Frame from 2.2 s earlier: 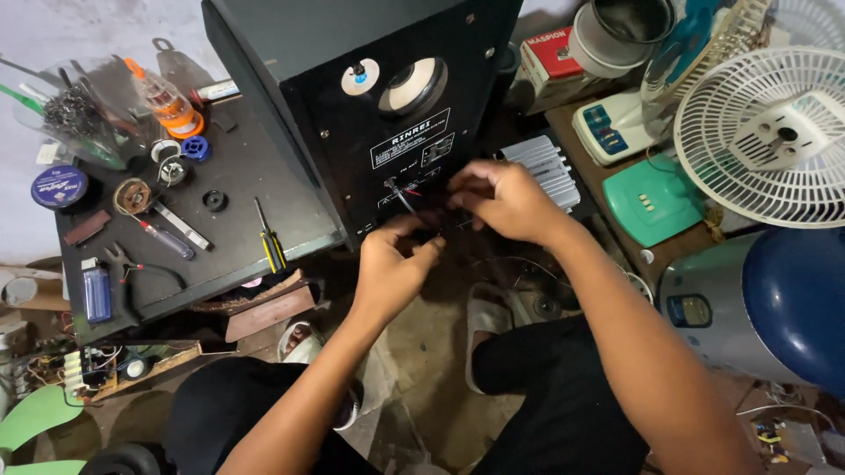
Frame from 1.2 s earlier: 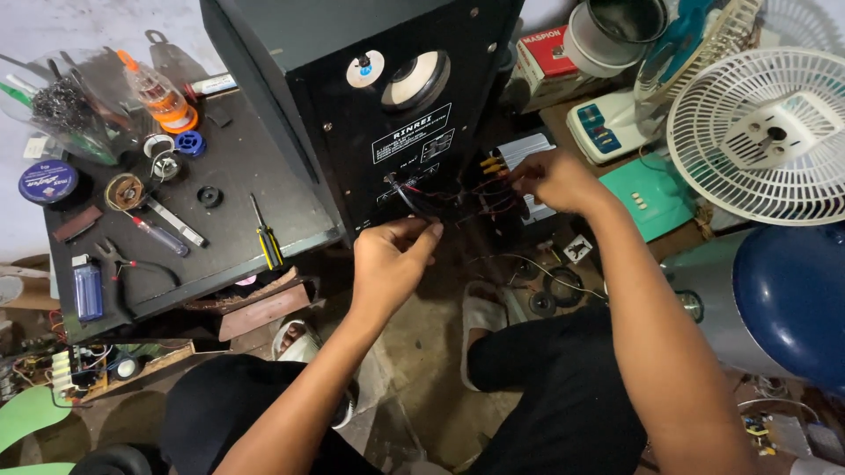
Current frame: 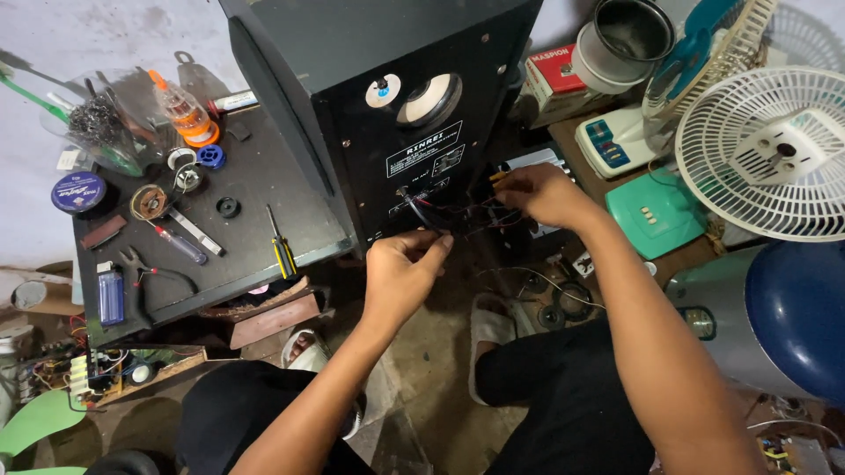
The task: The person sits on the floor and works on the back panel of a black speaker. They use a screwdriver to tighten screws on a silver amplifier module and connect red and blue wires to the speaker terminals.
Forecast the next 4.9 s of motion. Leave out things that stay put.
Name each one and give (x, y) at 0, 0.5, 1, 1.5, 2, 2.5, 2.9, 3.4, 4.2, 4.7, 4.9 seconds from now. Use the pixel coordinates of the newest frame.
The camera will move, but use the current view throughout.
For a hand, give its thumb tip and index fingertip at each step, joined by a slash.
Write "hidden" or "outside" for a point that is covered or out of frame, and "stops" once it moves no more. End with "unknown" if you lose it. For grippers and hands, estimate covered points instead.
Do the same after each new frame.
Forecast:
left hand: (446, 243)/(445, 241) (447, 243)/(446, 241) (447, 242)/(446, 241) (448, 243)/(446, 241) (449, 242)/(445, 239) (448, 242)/(447, 241) (474, 273)/(474, 261) (507, 258)/(496, 227) (538, 250)/(519, 211) stops
right hand: (500, 190)/(500, 186) (499, 194)/(499, 189) (505, 195)/(503, 191) (507, 191)/(502, 189) (505, 192)/(501, 189) (511, 191)/(503, 189) (527, 186)/(528, 181) (526, 195)/(522, 195) (518, 218)/(516, 207) (518, 207)/(512, 204) (515, 207)/(515, 202)

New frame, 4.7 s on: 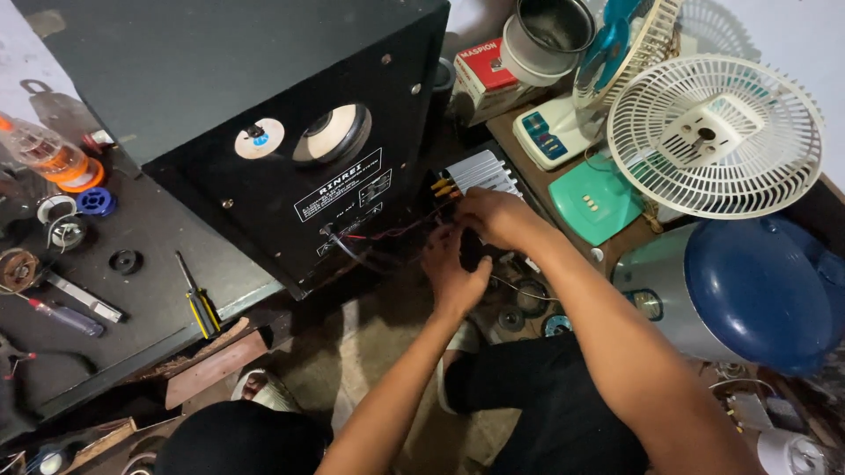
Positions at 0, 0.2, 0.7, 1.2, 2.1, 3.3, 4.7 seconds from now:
left hand: (488, 261)/(465, 225) (490, 263)/(463, 224) (488, 264)/(465, 223) (487, 263)/(464, 224) (486, 263)/(465, 224) (487, 250)/(462, 219) (483, 224)/(464, 223)

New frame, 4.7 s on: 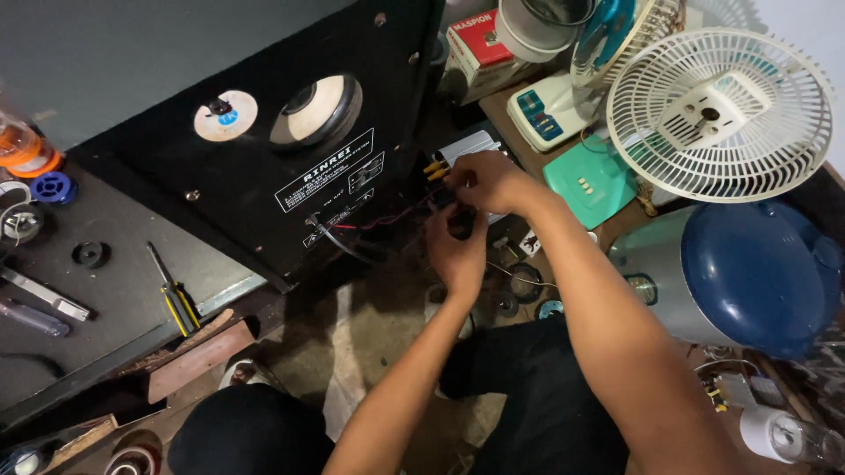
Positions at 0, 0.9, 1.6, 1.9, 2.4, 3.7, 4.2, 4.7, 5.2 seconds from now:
left hand: (479, 208)/(459, 207) (476, 210)/(460, 206) (479, 212)/(460, 210) (478, 209)/(458, 206) (475, 209)/(457, 204) (475, 207)/(452, 203) (477, 212)/(453, 205) (473, 209)/(455, 202) (458, 207)/(457, 204)

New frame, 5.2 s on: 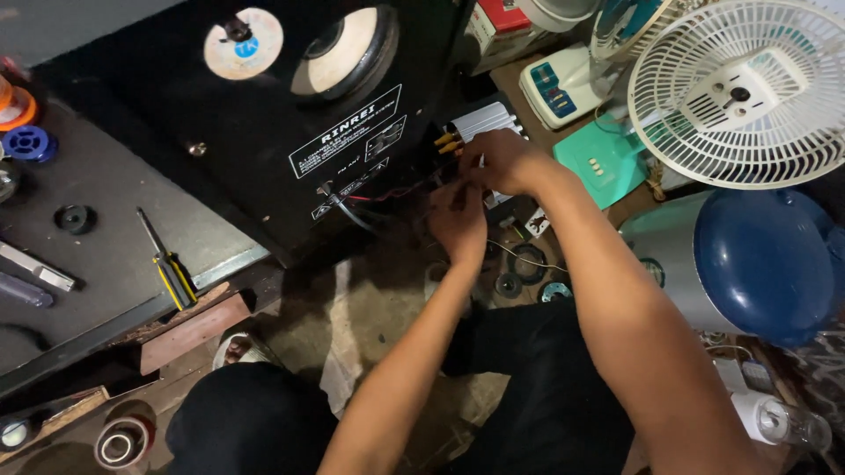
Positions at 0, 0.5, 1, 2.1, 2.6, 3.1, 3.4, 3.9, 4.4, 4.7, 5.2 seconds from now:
left hand: (470, 183)/(468, 181) (470, 181)/(467, 182) (491, 188)/(468, 181) (486, 186)/(466, 176) (491, 187)/(468, 172) (491, 193)/(470, 179) (487, 188)/(466, 175) (480, 183)/(461, 172) (485, 187)/(466, 179) (491, 183)/(456, 168) (492, 177)/(453, 163)
right hand: (467, 172)/(463, 172) (457, 172)/(459, 171) (463, 168)/(465, 165) (463, 172)/(464, 170) (463, 164)/(466, 158) (459, 169)/(459, 166) (460, 168)/(459, 165) (465, 170)/(462, 169) (465, 171)/(461, 169) (468, 152)/(464, 148) (460, 160)/(457, 158)

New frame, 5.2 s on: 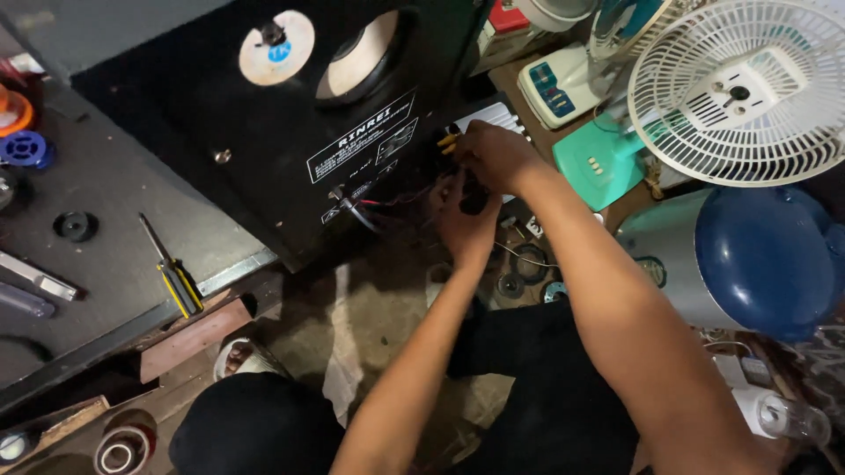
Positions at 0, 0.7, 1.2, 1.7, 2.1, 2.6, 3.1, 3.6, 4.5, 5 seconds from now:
red and blue speaker wires: (403, 199) (403, 204) (404, 203) (403, 201) (401, 196) (398, 194) (392, 196) stops
left hand: (498, 179)/(457, 164) (495, 178)/(457, 160) (500, 176)/(457, 157) (500, 181)/(461, 161) (505, 184)/(471, 171) (496, 194)/(468, 174) (487, 200)/(467, 176) (488, 205)/(466, 177) (490, 201)/(470, 174) (431, 227)/(436, 220)

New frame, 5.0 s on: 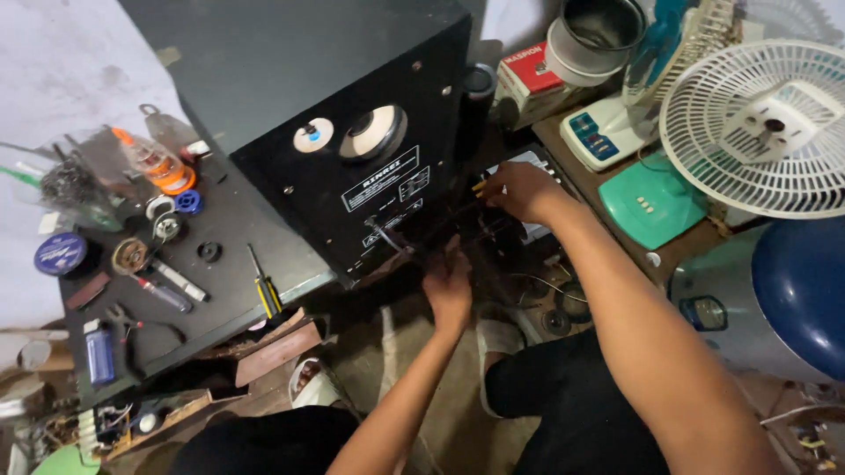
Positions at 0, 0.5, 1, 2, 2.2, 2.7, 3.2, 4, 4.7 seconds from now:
red and blue speaker wires: (425, 230) (428, 221) (471, 176) (395, 289) (400, 284) (404, 279) (396, 270) (401, 283) (390, 269)
left hand: (461, 258)/(466, 252) (464, 277)/(465, 270) (394, 317)/(398, 313) (401, 321)/(410, 313) (414, 333)/(423, 326) (390, 274)/(400, 273) (394, 260)/(404, 259) (394, 260)/(399, 259) (389, 278)/(402, 277)
right hand: (489, 198)/(485, 197) (485, 195)/(485, 189) (593, 153)/(589, 143) (404, 315)/(406, 303) (396, 283)/(397, 276) (400, 271)/(392, 270) (410, 303)/(405, 300) (429, 337)/(431, 329) (552, 157)/(550, 163)

